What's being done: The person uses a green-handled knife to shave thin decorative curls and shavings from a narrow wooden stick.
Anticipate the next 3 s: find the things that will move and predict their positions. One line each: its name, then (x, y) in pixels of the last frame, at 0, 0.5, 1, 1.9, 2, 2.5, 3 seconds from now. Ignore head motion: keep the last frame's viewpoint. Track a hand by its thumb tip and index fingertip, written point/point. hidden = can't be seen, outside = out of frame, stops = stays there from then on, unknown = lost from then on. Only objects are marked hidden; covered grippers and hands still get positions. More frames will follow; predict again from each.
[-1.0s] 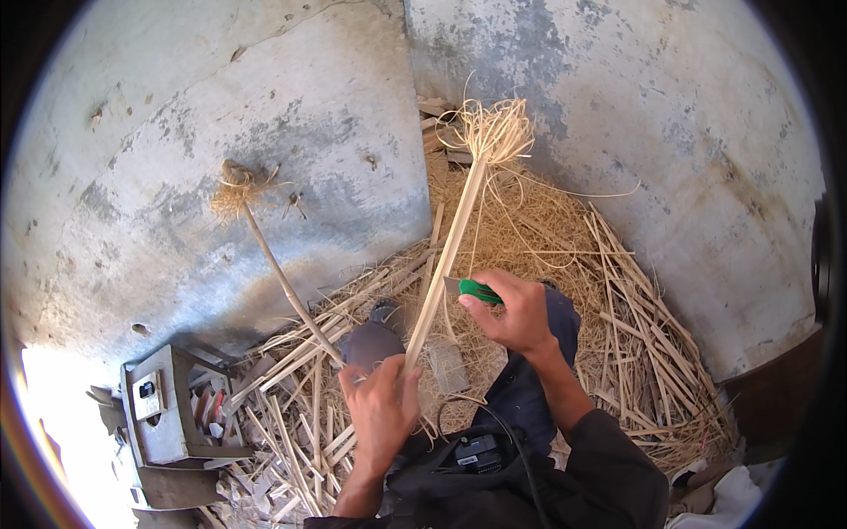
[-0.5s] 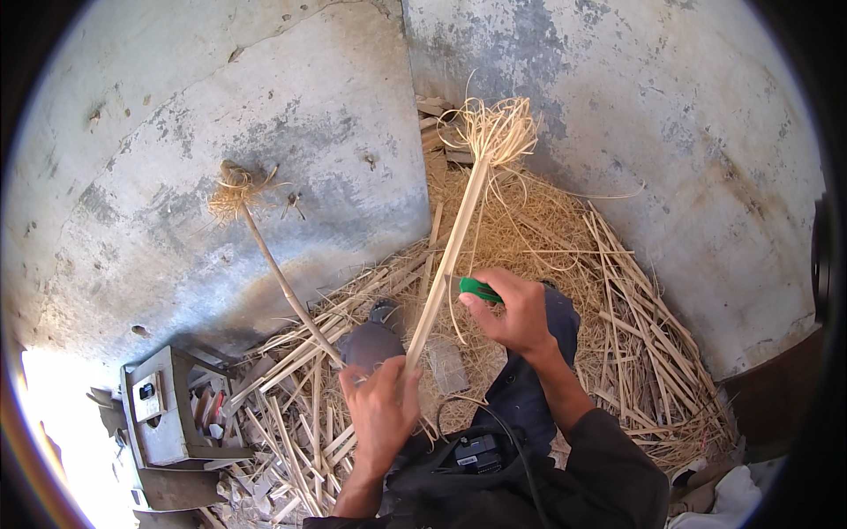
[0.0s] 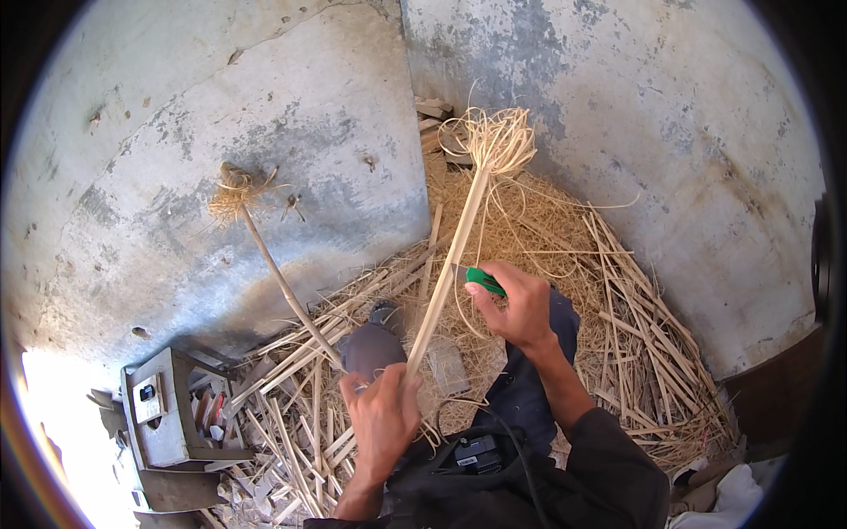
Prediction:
pale wooden stick with curled shavings: (457, 250) (457, 260) (455, 294) (443, 234) (456, 234) (453, 235) (461, 263)
green-handled knife: (482, 279) (490, 267) (507, 242) (455, 319) (449, 321) (450, 322) (502, 260)
left hand: (414, 379)/(408, 374) (419, 386)/(411, 381) (422, 401)/(415, 397) (413, 359)/(401, 345) (417, 358)/(402, 345) (419, 361)/(407, 352) (424, 379)/(412, 372)
right hand: (469, 286)/(478, 270) (478, 272)/(486, 252) (494, 238)/(498, 227) (444, 327)/(449, 304) (440, 333)/(443, 308) (439, 333)/(445, 308) (491, 266)/(497, 252)

